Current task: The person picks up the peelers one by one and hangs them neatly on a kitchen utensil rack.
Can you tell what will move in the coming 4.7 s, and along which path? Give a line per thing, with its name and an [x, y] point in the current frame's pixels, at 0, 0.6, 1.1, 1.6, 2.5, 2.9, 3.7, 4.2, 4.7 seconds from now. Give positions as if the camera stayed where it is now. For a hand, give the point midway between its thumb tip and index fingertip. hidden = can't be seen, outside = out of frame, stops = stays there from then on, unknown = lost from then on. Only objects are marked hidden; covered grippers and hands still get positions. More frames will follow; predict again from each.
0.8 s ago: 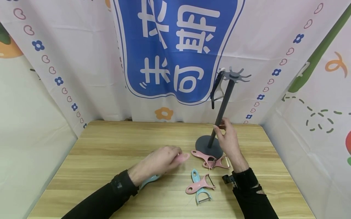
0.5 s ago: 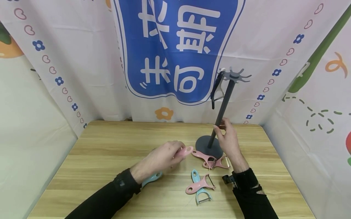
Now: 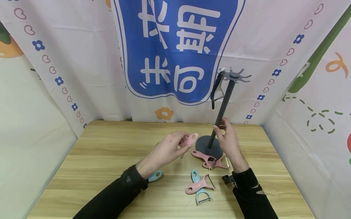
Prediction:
pink peeler: [188, 142] [192, 130] [197, 120] [201, 112] [209, 95] [213, 90] [218, 88] [220, 89] [221, 90]
left hand: [186, 142] [190, 129] [194, 120] [197, 112] [204, 96] [208, 91] [213, 90] stops

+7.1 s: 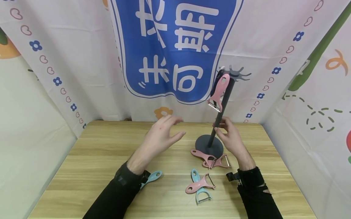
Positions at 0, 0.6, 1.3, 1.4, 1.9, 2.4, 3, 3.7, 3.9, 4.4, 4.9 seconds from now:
light blue peeler: [150, 179] [150, 179] [150, 179] [150, 179] [150, 179] [150, 179] [149, 177] [152, 172] [152, 169] [155, 158] [159, 148]
left hand: [178, 127] [171, 140] [165, 154] [164, 156] [155, 167] [148, 173] [146, 177] [145, 170] [145, 168] [151, 159] [154, 150]

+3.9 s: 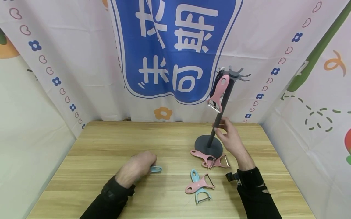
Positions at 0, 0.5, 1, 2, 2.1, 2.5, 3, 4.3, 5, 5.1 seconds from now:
light blue peeler: [154, 170] [157, 159] [160, 149] [167, 141] [169, 140] [174, 136] [181, 130] [203, 115] [214, 104] [215, 102]
left hand: [145, 168] [151, 159] [154, 150] [162, 143] [163, 142] [170, 136] [178, 130] [199, 115] [209, 103] [210, 101]

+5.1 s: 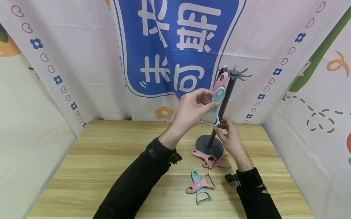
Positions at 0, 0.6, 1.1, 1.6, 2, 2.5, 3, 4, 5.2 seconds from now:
pink peeler: [218, 85] [218, 85] [218, 85] [218, 85] [218, 85] [218, 85] [218, 85] [218, 85] [192, 82]
light blue peeler: [217, 102] [223, 94] [227, 92] [226, 93] [226, 93] [228, 93] [228, 93] [228, 93] [200, 86]
dark grey utensil rack: [222, 112] [221, 113] [221, 112] [221, 112] [221, 112] [221, 113] [221, 114] [221, 114] [200, 108]
left hand: [212, 101] [217, 93] [221, 91] [221, 93] [217, 97] [207, 100] [206, 113] [214, 127] [198, 118]
right hand: [212, 123] [212, 123] [211, 123] [211, 124] [211, 123] [212, 122] [213, 123] [223, 124] [221, 124]

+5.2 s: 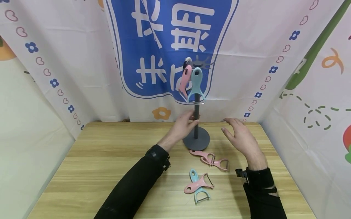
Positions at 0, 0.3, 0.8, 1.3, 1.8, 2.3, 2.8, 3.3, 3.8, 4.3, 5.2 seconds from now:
pink peeler: [184, 82] [172, 80] [160, 84] [150, 91] [147, 94] stops
light blue peeler: [196, 86] [184, 85] [172, 91] [161, 98] [159, 101] stops
dark grey utensil rack: [197, 108] [186, 107] [174, 113] [167, 120] [166, 122] stops
pink peeler: [203, 155] [203, 155] [203, 155] [203, 155] [203, 155] [203, 155] [203, 155] [194, 153] [194, 146] [194, 137] [190, 128]
left hand: [195, 118] [185, 118] [173, 123] [166, 129] stops
right hand: [219, 124] [217, 124] [214, 126] [210, 128] [202, 135] [195, 145] [192, 150] [193, 153] [193, 146] [191, 136] [187, 126]

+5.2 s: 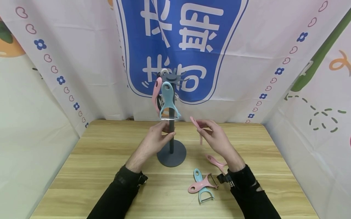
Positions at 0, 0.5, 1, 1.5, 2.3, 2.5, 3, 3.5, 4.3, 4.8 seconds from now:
pink peeler: [198, 128] [196, 118] [194, 108] [192, 100] [188, 88] [186, 87] [185, 85] [182, 82] [181, 85] [180, 87]
right hand: [192, 125] [190, 115] [188, 105] [187, 98] [183, 86] [181, 84] [180, 80] [178, 78] [175, 82] [178, 83]

